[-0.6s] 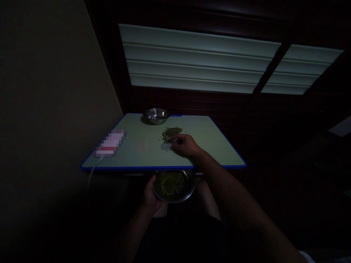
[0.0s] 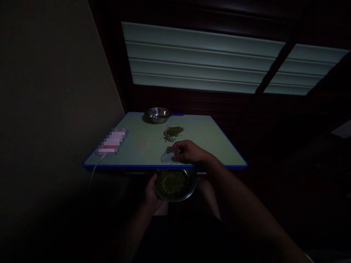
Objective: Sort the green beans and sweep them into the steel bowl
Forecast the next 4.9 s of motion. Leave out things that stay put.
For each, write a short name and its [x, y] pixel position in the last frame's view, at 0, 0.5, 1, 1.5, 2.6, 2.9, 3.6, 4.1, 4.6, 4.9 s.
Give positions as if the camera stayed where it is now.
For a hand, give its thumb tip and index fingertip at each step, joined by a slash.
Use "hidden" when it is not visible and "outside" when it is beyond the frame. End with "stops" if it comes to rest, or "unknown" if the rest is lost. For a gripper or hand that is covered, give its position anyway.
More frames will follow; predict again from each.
small clear plastic scraper: [167, 157] [166, 157] [178, 136] [180, 137] [183, 139] stops
right hand: [174, 160]/[169, 152] [174, 158]/[172, 152] [183, 135]/[182, 135] [183, 138]/[182, 138] [186, 136]/[185, 139] stops

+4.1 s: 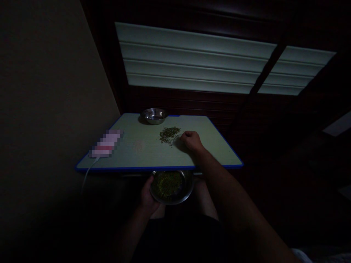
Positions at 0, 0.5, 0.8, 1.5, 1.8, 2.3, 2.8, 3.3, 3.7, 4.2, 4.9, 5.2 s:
small clear plastic scraper: [178, 141] [177, 141] [177, 141] [177, 142] [175, 142] [176, 142] [176, 142] [176, 142] [175, 145] [170, 152] [163, 156] [174, 137]
right hand: [182, 137]/[181, 140] [181, 137]/[180, 140] [182, 137]/[181, 140] [182, 139]/[182, 142] [181, 139]/[180, 141] [181, 139]/[181, 142] [182, 138]/[181, 141] [181, 139]/[181, 141] [181, 143]/[181, 146] [177, 153]/[179, 154] [174, 155]/[175, 157] [178, 138]/[177, 137]

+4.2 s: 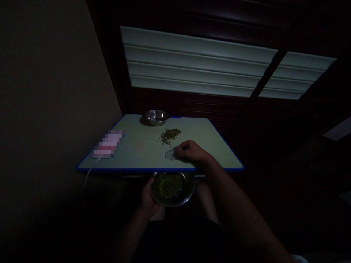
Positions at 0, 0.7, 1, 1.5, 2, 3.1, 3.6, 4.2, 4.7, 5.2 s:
small clear plastic scraper: [171, 153] [164, 157] [175, 138] [178, 144] [176, 144] [163, 160] [164, 162] [167, 148] [178, 143] [178, 140]
right hand: [178, 154]/[180, 156] [175, 157]/[176, 159] [179, 140]/[179, 139] [183, 142]/[183, 143] [181, 143]/[181, 145] [171, 160]/[173, 162] [173, 163]/[175, 164] [174, 149]/[175, 152] [183, 143]/[182, 145] [182, 141]/[182, 144]

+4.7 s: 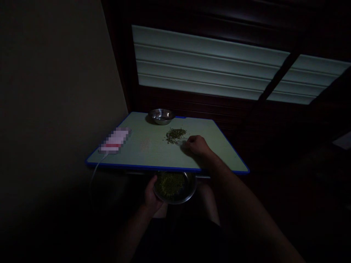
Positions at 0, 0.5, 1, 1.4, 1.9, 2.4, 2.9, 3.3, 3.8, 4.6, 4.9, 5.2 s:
small clear plastic scraper: [183, 143] [183, 140] [183, 144] [180, 143] [179, 144] [180, 142] [179, 143] [179, 144] [178, 144] [177, 143] [177, 143] [174, 143]
right hand: [187, 143]/[187, 145] [187, 141]/[187, 144] [186, 144]/[186, 146] [186, 144]/[185, 146] [185, 144]/[186, 147] [184, 144]/[184, 145] [185, 144]/[184, 146] [185, 145]/[186, 147] [183, 145]/[184, 148] [182, 144]/[183, 147] [182, 144]/[182, 147] [179, 144]/[180, 147]

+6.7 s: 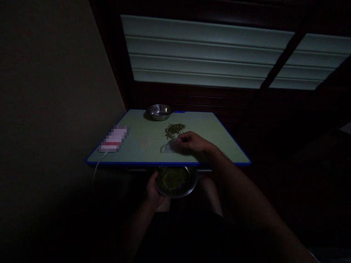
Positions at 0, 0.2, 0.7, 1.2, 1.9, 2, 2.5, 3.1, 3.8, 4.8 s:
small clear plastic scraper: [168, 147] [175, 129] [176, 132] [174, 138] [180, 137] stops
right hand: [176, 146]/[178, 147] [182, 132]/[180, 130] [183, 134]/[180, 132] [180, 137]/[178, 137] [184, 135]/[185, 137] stops

